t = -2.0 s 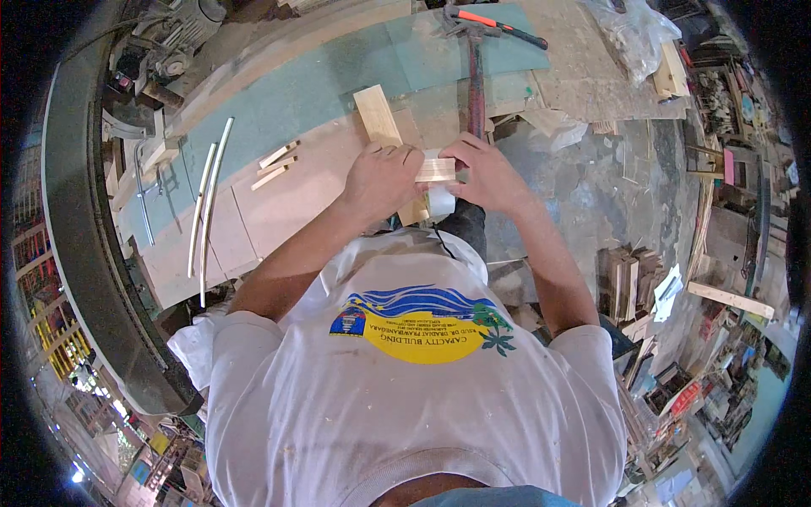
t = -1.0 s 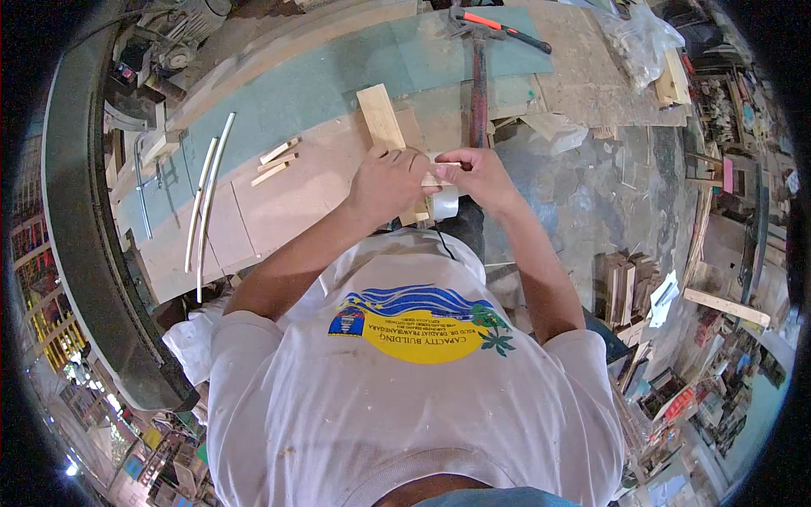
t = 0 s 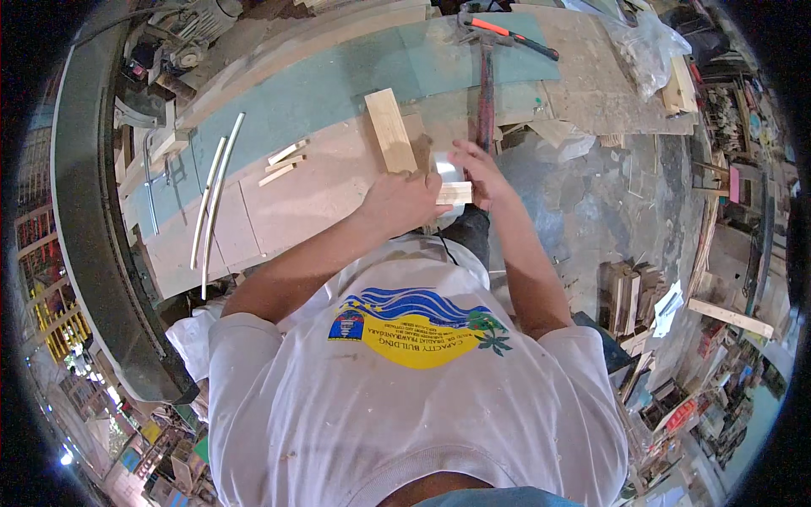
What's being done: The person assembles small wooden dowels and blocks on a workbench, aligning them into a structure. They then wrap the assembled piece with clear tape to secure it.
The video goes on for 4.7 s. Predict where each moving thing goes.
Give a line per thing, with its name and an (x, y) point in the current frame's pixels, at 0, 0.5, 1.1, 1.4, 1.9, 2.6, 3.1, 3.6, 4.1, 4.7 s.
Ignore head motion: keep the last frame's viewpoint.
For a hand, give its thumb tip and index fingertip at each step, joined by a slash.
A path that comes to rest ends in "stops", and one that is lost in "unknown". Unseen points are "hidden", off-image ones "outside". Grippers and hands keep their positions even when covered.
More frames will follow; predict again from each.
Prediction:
bundle of small wooden sticks and blocks: (450, 193) (444, 177) (439, 154) (442, 143) (446, 125) (460, 138) (448, 144) (445, 143) (434, 147) (448, 164)
roll of clear tape: (446, 171) (452, 125) (466, 173) (471, 183) (466, 198) (466, 185) (444, 122) (451, 173) (458, 180) (471, 195)
left hand: (445, 209)/(421, 188) (438, 191)/(418, 172) (432, 157)/(419, 146) (429, 154)/(414, 139) (439, 146)/(410, 125) (431, 157)/(421, 125) (418, 163)/(408, 131) (406, 151)/(399, 135) (416, 178)/(411, 161) (432, 198)/(425, 180)
right hand: (450, 155)/(453, 143) (459, 104)/(463, 84) (474, 153)/(464, 108) (475, 141)/(459, 129) (458, 170)/(449, 159) (480, 163)/(479, 125) (471, 167)/(471, 132) (434, 169)/(473, 109) (437, 166)/(447, 131) (450, 182)/(444, 157)

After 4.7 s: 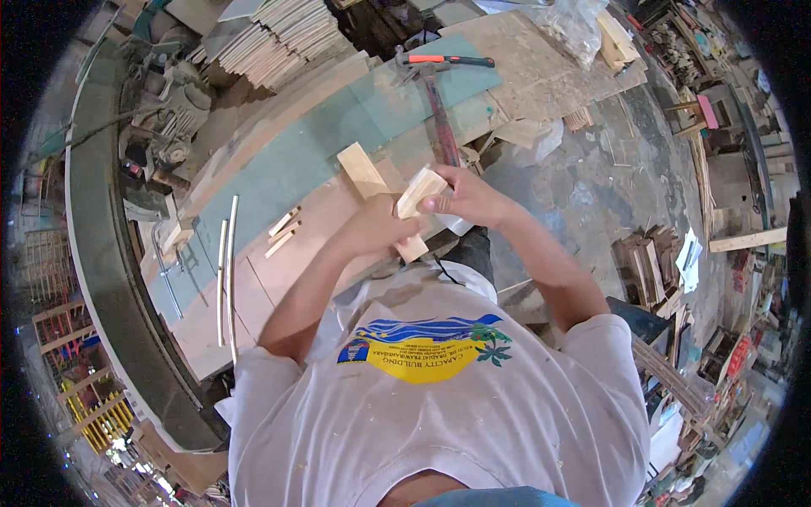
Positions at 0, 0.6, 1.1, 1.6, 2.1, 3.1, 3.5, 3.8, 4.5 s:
bundle of small wooden sticks and blocks: (418, 193) (404, 186) (411, 182) (391, 188) (404, 190) (395, 207) (382, 184) (389, 198) (378, 184)
roll of clear tape: (446, 213) (439, 215) (444, 210) (425, 210) (436, 216) (418, 216) (411, 216) (418, 222) (410, 216)
left hand: (414, 227)/(404, 213) (412, 212)/(404, 205) (409, 207)/(398, 196) (397, 213)/(384, 216) (401, 220)/(382, 218) (397, 233)/(400, 239) (389, 213)/(377, 209) (402, 233)/(399, 231) (381, 209)/(367, 206)
right hand: (421, 206)/(414, 188) (406, 203)/(405, 170) (407, 193)/(410, 174) (393, 208)/(400, 168) (398, 200)/(400, 186) (398, 218)/(390, 199) (380, 205)/(388, 184) (390, 220)/(379, 189) (379, 210)/(384, 177)

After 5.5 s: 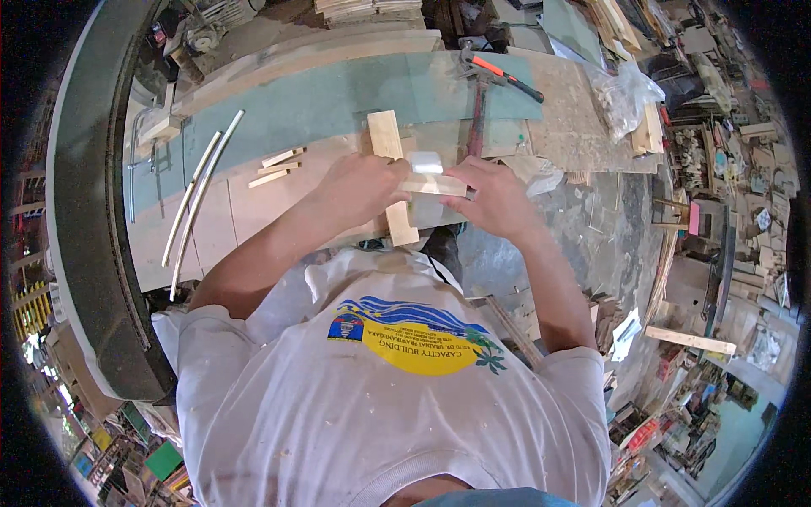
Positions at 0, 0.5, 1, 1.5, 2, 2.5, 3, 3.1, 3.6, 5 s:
bundle of small wooden sticks and blocks: (430, 184) (424, 172) (427, 175) (428, 158) (430, 174) (438, 168) (426, 172) (429, 177) (426, 179) (414, 145)
roll of clear tape: (427, 169) (417, 207) (428, 199) (435, 201) (437, 203) (448, 208) (440, 210) (444, 215) (435, 222) (428, 194)
left hand: (402, 198)/(390, 178) (388, 190)/(382, 170) (409, 213)/(410, 205) (400, 180)/(389, 161) (420, 207)/(406, 211) (418, 195)/(402, 182) (421, 213)/(420, 200) (422, 219)/(424, 209) (405, 203)/(393, 185) (403, 176)/(385, 165)
right hand: (447, 202)/(447, 175) (410, 196)/(431, 161) (425, 194)/(429, 150) (417, 175)/(425, 153) (425, 192)/(430, 163) (427, 183)/(426, 171) (419, 197)/(425, 164) (422, 203)/(420, 166) (414, 194)/(417, 179) (409, 170)/(424, 147)

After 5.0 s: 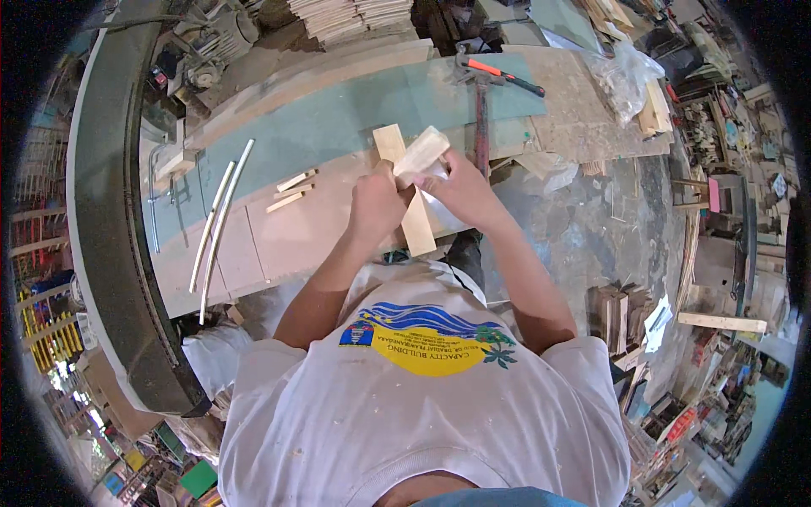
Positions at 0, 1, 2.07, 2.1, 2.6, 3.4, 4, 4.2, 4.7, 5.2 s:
bundle of small wooden sticks and blocks: (418, 156) hidden (427, 203) (426, 203) (426, 210) (413, 216) (416, 214) (406, 220) (419, 226) (419, 214)
roll of clear tape: (437, 203) (448, 232) (448, 231) (449, 231) (452, 235) (446, 239) (446, 236) (445, 237) (455, 241) (453, 234)
left hand: (412, 187)/(394, 178) (457, 171)/(427, 138) (454, 153)/(438, 154) (453, 155)/(437, 158) (465, 166)/(456, 173) (446, 152)/(449, 162) (452, 163)/(432, 157) (439, 174)/(436, 172) (466, 182)/(451, 169) (453, 166)/(438, 171)
right hand: (415, 181)/(429, 157) (416, 205)/(420, 189) (422, 216)/(429, 194) (422, 219)/(430, 196) (421, 229)/(422, 208) (418, 233)/(422, 217) (412, 222)/(419, 197) (418, 232)/(427, 210) (424, 223)/(422, 203) (428, 228)/(434, 205)

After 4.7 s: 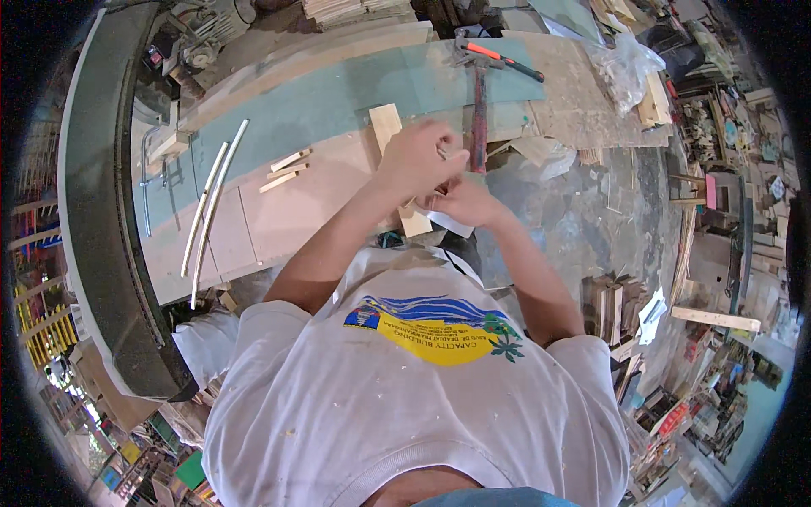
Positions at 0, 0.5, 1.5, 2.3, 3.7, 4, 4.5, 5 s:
bundle of small wooden sticks and blocks: (413, 205) (414, 194) (423, 200) (420, 187) (421, 175) (407, 196) (430, 157) (411, 184)
roll of clear tape: (450, 222) (448, 214) (451, 226) (447, 213) (446, 211) (437, 216) (415, 186) (386, 225)
left hand: (462, 160)/(447, 148) (448, 145)/(433, 150) (467, 149)/(459, 158) (451, 143)/(443, 148) (458, 120)/(463, 121) (474, 133)/(481, 138) (381, 150)/(383, 151) (403, 194)/(398, 181)
right hand: (419, 202)/(416, 183) (423, 207)/(428, 185) (428, 215)/(427, 201) (422, 208)/(429, 186) (419, 199)/(441, 184) (448, 193)/(429, 176) (450, 179)/(449, 150) (414, 194)/(415, 182)

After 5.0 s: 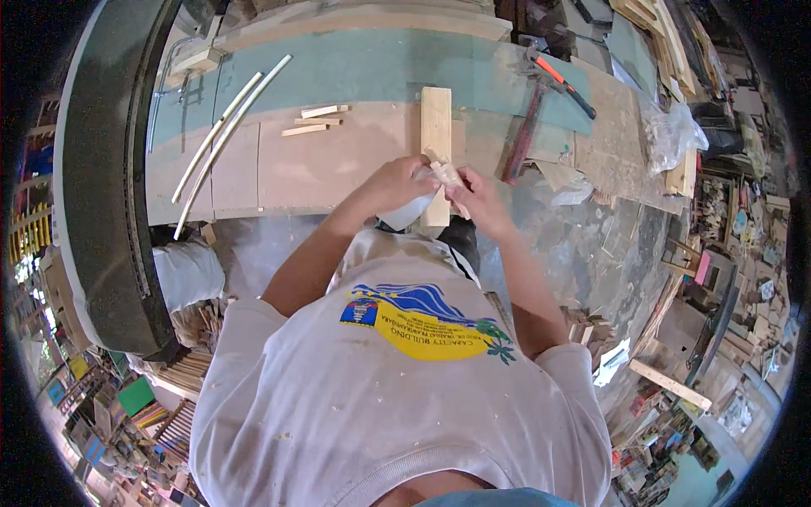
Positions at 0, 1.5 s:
bundle of small wooden sticks and blocks: (445, 175) (419, 166)
roll of clear tape: (407, 208) (386, 203)
left hand: (434, 182)/(431, 167) (419, 176)/(414, 175)
right hand: (446, 187)/(449, 175) (418, 178)/(422, 166)

